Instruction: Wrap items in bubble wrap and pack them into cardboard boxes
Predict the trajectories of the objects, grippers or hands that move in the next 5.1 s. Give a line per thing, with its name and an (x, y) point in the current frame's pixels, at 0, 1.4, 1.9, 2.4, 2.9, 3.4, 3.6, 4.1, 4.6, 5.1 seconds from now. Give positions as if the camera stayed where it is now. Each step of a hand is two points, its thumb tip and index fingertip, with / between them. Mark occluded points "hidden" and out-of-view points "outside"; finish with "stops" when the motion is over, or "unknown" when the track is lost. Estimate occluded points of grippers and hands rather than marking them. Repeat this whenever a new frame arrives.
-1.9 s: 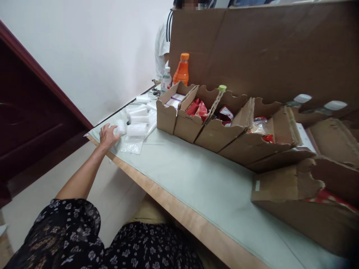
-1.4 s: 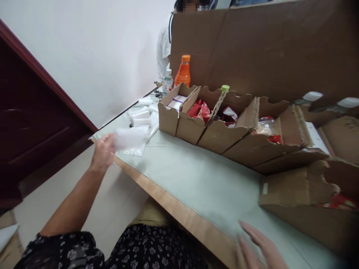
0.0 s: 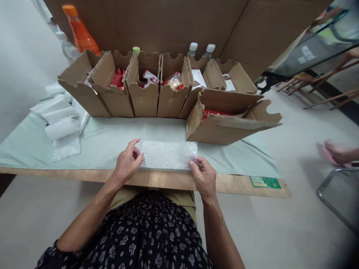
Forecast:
bubble wrap sheet: (169, 155) (158, 144) (158, 143) (159, 146) (159, 149) (159, 150) (158, 151) (160, 153) (172, 163) (276, 109)
left hand: (141, 154)/(140, 141) (150, 173)/(156, 165) (150, 171)/(155, 159) (148, 158)/(151, 155) (150, 164)/(154, 157) (152, 162)/(155, 155) (149, 159)/(154, 155) (144, 158)/(139, 151) (168, 162)/(166, 154) (212, 129)/(217, 128)
right hand: (190, 161)/(189, 158) (170, 129)/(166, 119) (167, 160)/(162, 161) (174, 155)/(171, 151) (167, 160)/(162, 160) (167, 160)/(162, 157) (169, 160)/(165, 153) (167, 154)/(164, 153) (182, 167)/(180, 164) (298, 103)/(293, 100)

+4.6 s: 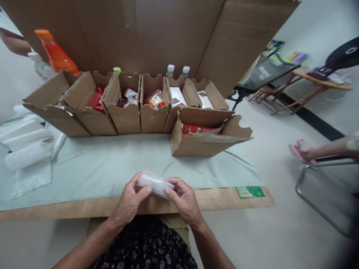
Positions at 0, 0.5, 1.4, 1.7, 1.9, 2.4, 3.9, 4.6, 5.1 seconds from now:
bubble wrap sheet: (155, 184) (243, 126) (189, 143) stops
cardboard box with red and pink snack packets: (206, 134) (211, 134) (212, 130) (208, 138) (175, 172) (181, 174) (243, 148) (239, 131) (232, 117)
left hand: (150, 186)/(149, 175) (190, 146)/(195, 145) (182, 152)/(172, 126) (190, 163)/(181, 140) (151, 190)/(145, 173) (152, 197)/(146, 171) (216, 190)/(210, 160) (176, 181)/(184, 176) (175, 180)/(185, 175)
right hand: (165, 188)/(163, 184) (257, 123)/(254, 119) (257, 134)/(264, 122) (223, 154)/(225, 149) (198, 181)/(200, 172) (199, 187)/(207, 176) (271, 160)/(256, 152) (240, 151)/(240, 144) (233, 134)/(234, 130)

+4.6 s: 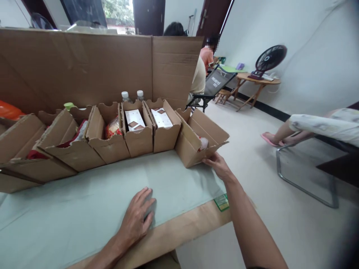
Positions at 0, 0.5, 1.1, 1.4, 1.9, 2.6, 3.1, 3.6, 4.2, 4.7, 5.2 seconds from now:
bubble wrap sheet: outside outside outside outside outside outside outside outside (15, 228) (61, 219) (66, 225)
cardboard box with red and pink snack packets: (200, 139) (191, 127) (183, 125) stops
cardboard box with white carton: (163, 126) (163, 126) (165, 132) (200, 193) (211, 202) (85, 182) (110, 156) (105, 162) stops
left hand: (147, 211)/(156, 202) (147, 211)/(156, 201) (143, 205)/(149, 193) (140, 204)/(139, 184) (169, 209)/(167, 176) (65, 212)/(56, 193) (80, 193)/(68, 173) outside outside (25, 226)/(31, 214) unknown
right hand: (202, 160)/(203, 152) (193, 144)/(195, 139) (170, 146)/(169, 146) (233, 242)/(228, 219) (228, 239)/(237, 215) (116, 205)/(132, 172) (132, 172)/(144, 155) (143, 214)/(146, 201) (70, 261)/(76, 222) (65, 268)/outside (71, 268)/outside

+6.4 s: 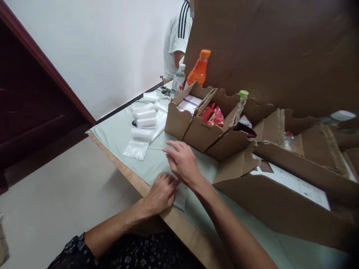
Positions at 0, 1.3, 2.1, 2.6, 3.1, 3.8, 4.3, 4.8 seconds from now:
bubble wrap sheet: (179, 196) (206, 207) outside outside outside outside outside outside
left hand: (173, 190)/(182, 183) (185, 191)/(185, 181) outside outside/(246, 261) outside outside outside outside
right hand: (169, 155)/(161, 153) (218, 225)/(224, 221) outside outside outside outside outside outside

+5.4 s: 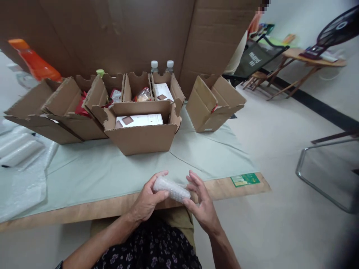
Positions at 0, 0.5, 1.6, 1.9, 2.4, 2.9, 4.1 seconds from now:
bubble wrap sheet: (172, 189) (173, 107) (167, 119) stops
cardboard box with white carton: (142, 129) (142, 129) (142, 129) (148, 133) (145, 124) (171, 152) (212, 141)
left hand: (171, 191)/(167, 174) (149, 180)/(150, 169) (121, 160)/(112, 147) (136, 156)/(128, 141) (125, 161)/(114, 142) (145, 178)/(139, 162) (194, 170)/(185, 148)
right hand: (181, 197)/(182, 179) (180, 105)/(182, 105) (183, 130)/(182, 122) (171, 147)/(173, 138) (175, 148)/(181, 130) (195, 172)/(200, 159) (224, 165)/(220, 154)

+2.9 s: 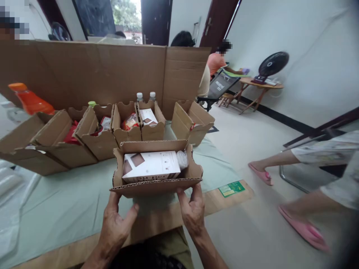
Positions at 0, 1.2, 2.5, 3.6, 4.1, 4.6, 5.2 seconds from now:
cardboard box with white carton: (155, 169) (192, 155) (185, 136) (176, 122) stops
cardboard box with white carton: (151, 121) (151, 121) (151, 121) (151, 121) (149, 123) (160, 154) (182, 179)
left hand: (134, 199)/(127, 182) (182, 185)/(172, 163) (175, 174)/(166, 159) (180, 185)/(177, 165) (154, 244)/(163, 222) (120, 245)/(130, 220) (153, 183)/(145, 162)
right hand: (180, 185)/(184, 173) (206, 175)/(203, 165) (190, 159)/(191, 157) (182, 173)/(175, 167) (157, 136)/(154, 125) (170, 168)/(167, 168) (193, 220)/(206, 196)

